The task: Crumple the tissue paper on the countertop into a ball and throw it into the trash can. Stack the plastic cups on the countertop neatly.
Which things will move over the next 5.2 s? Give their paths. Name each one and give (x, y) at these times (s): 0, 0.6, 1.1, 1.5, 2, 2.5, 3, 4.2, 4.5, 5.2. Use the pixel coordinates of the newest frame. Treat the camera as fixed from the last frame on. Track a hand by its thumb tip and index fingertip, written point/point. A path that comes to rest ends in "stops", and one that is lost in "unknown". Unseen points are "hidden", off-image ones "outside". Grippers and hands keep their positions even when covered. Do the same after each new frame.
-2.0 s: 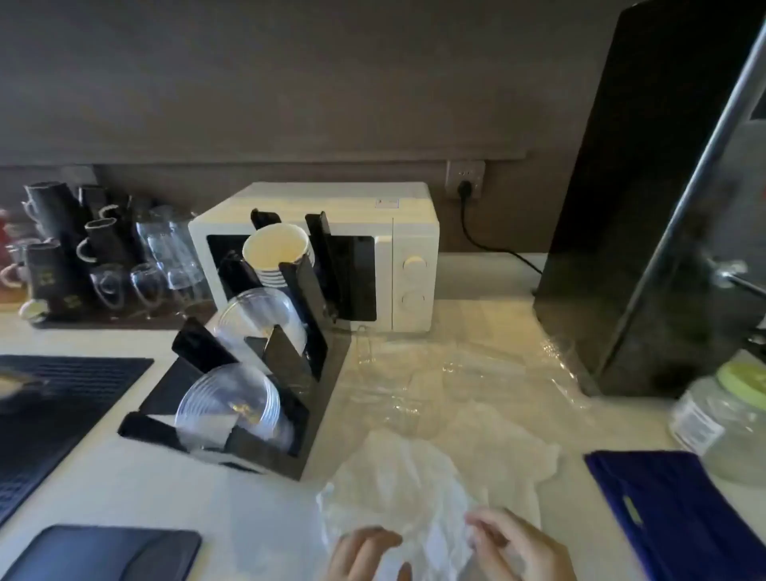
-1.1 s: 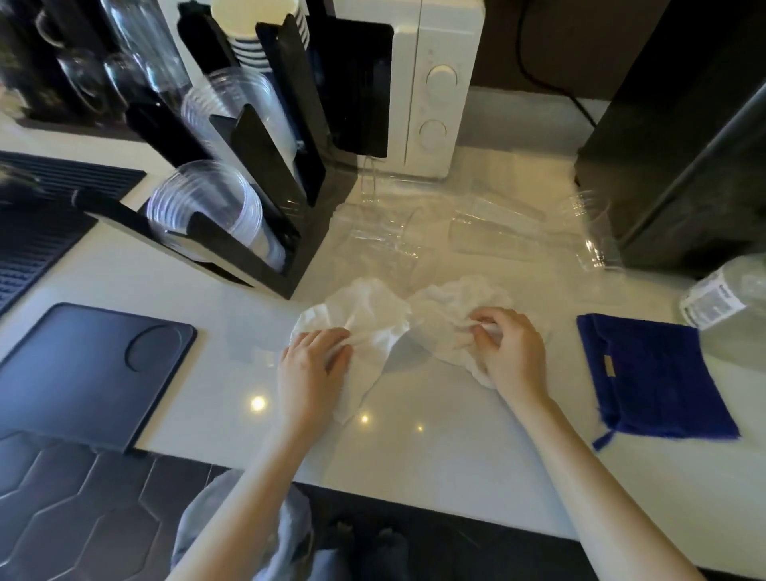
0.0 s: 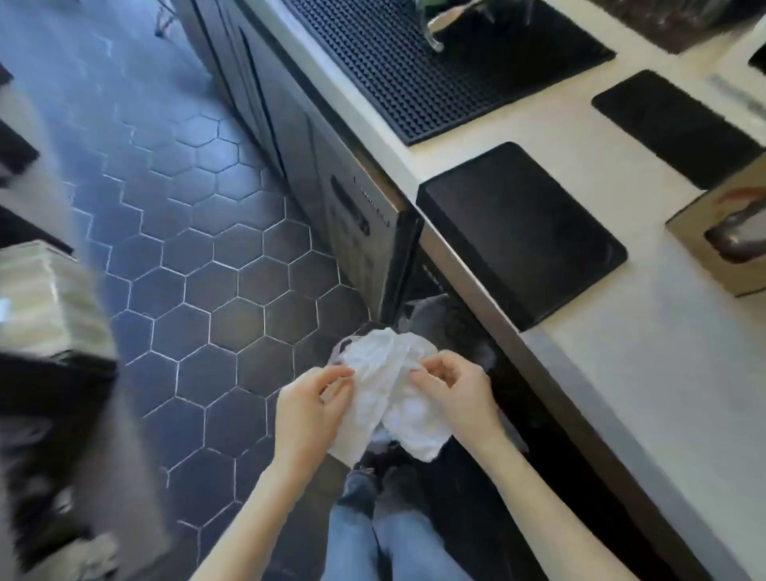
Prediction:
white tissue paper: (365, 383) (356, 397) (357, 389) (365, 400) (365, 400) hidden hidden hidden hidden hidden
white tissue paper: (416, 405) (378, 389) (374, 387) (383, 396) (383, 396) hidden hidden hidden hidden hidden
left hand: (349, 383)/(354, 376) (350, 396)/(353, 394) (365, 391)/(361, 391) (356, 354)/(358, 360) (501, 274)/(497, 243) outside outside outside outside outside
right hand: (411, 374)/(414, 380) (384, 385)/(381, 384) (377, 389)/(376, 392) (375, 352)/(372, 354) (530, 297)/(520, 275) outside outside outside outside outside

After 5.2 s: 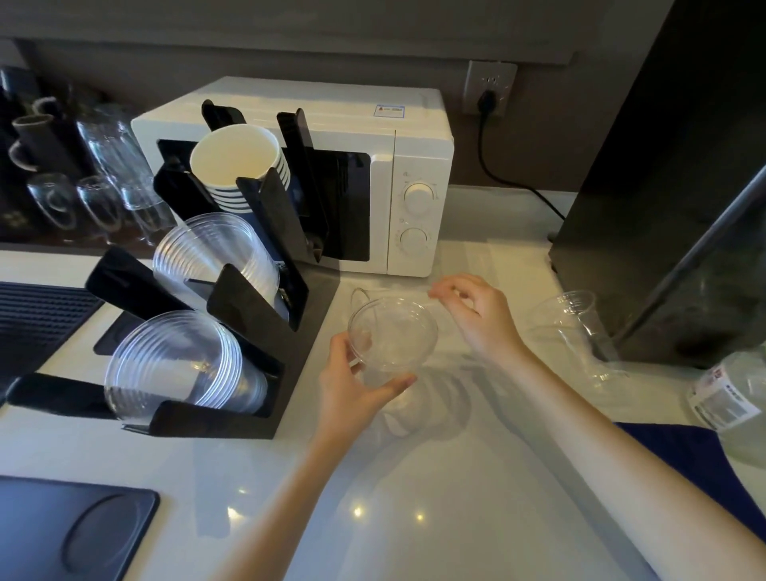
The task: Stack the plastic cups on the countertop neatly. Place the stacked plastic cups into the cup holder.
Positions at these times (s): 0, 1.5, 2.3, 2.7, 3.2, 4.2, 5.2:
clear plastic cup: (390, 357) (410, 347) (456, 355) (458, 352) (458, 354) (425, 343) (87, 325)
clear plastic cup: (391, 349) (411, 341) (461, 349) (461, 345) (461, 346) (427, 335) (68, 320)
clear plastic cup: (397, 309) (414, 331) (458, 340) (459, 337) (460, 337) (427, 324) (83, 307)
clear plastic cup: (580, 337) (580, 337) (572, 330) (508, 258) (466, 308) (430, 317) (53, 301)
left hand: (415, 379)/(372, 334) (440, 374)/(394, 336) (484, 385)/(439, 339) (485, 384)/(440, 337) (488, 384)/(440, 341) (456, 356)/(386, 270) (102, 397)/outside
right hand: (436, 292)/(426, 293) (429, 361)/(454, 290) (568, 346)/(589, 304) (527, 286)/(558, 242) (471, 339)/(519, 264) (498, 291)/(478, 285) (97, 313)/(65, 223)

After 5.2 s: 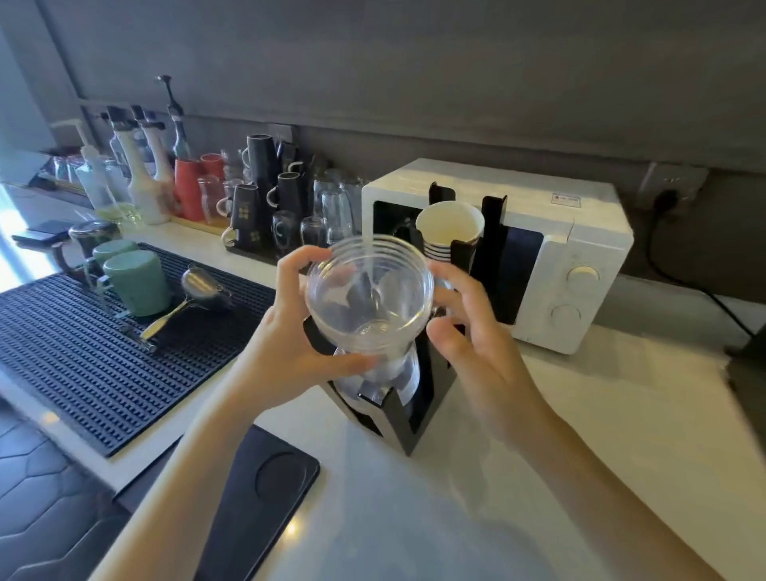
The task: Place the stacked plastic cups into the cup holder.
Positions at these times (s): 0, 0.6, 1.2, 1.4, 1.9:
clear plastic cup: (372, 321) (369, 363) stops
clear plastic cup: (372, 315) (369, 360) stops
clear plastic cup: (371, 309) (368, 356) stops
clear plastic cup: (371, 302) (368, 353) stops
left hand: (385, 369)/(339, 255) (357, 398)/(353, 305) (312, 305)/(330, 333) (311, 317)/(339, 338) (309, 336)/(330, 348)
right hand: (425, 316)/(416, 261) (408, 365)/(404, 337) (432, 382)/(402, 369) (438, 376)/(406, 361) (422, 390)/(401, 376)

